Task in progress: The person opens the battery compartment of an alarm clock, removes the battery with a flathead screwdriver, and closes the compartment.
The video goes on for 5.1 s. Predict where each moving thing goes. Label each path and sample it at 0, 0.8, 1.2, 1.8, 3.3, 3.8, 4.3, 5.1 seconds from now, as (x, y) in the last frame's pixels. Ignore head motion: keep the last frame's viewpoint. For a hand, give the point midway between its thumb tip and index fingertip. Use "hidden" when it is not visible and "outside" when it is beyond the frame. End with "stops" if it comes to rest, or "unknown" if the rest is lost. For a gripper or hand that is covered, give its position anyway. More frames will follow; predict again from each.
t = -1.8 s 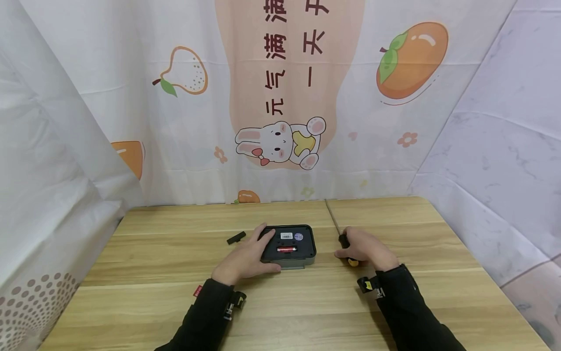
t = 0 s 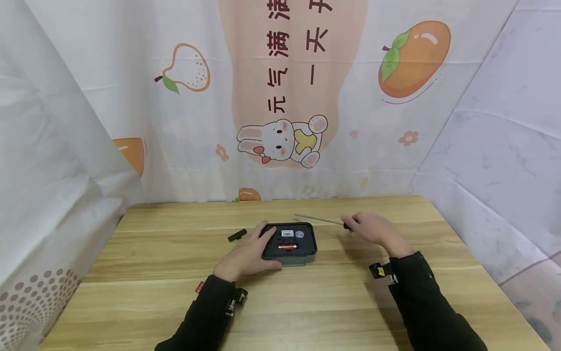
screwdriver with black and yellow handle: (341, 224) (346, 231) (343, 225) (331, 223) (330, 220) (347, 227) (351, 231) (352, 232)
right hand: (352, 227) (355, 231) (362, 220) (350, 210) (345, 200) (365, 214) (368, 222) (366, 227)

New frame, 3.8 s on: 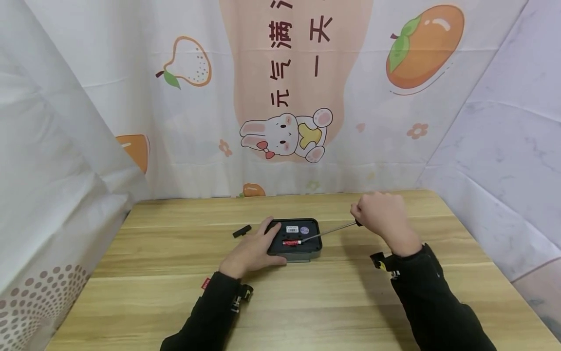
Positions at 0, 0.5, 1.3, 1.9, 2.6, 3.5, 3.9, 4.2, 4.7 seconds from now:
right hand: (371, 211) (374, 219) (373, 224) (364, 224) (365, 223) (365, 223) (368, 224) (371, 227) (372, 228)

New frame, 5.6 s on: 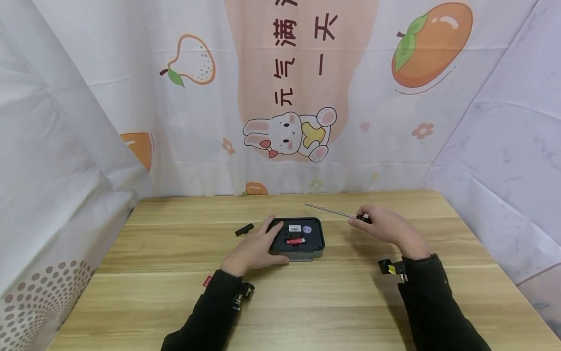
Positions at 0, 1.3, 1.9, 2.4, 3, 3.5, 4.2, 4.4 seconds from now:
right hand: (359, 223) (363, 230) (364, 239) (363, 240) (363, 240) (361, 233) (341, 219) (327, 225)

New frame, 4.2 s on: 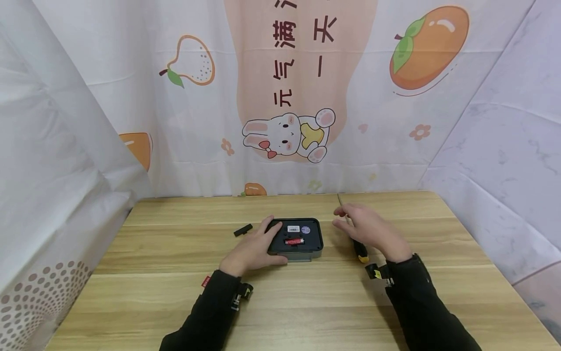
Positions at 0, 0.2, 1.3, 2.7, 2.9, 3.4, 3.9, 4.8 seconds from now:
right hand: (340, 220) (325, 225) (304, 242) (301, 243) (301, 242) stops

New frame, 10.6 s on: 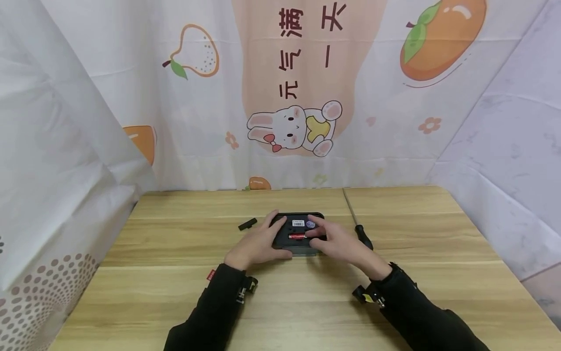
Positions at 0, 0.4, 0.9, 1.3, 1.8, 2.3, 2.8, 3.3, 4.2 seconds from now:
red battery: (298, 236) (298, 236) (299, 236) (298, 237) (298, 235) (297, 235) (294, 232) (294, 233) (324, 212)
right hand: (316, 228) (316, 221) (313, 219) (308, 216) (312, 214) (314, 214) (307, 218) (296, 234) (331, 208)

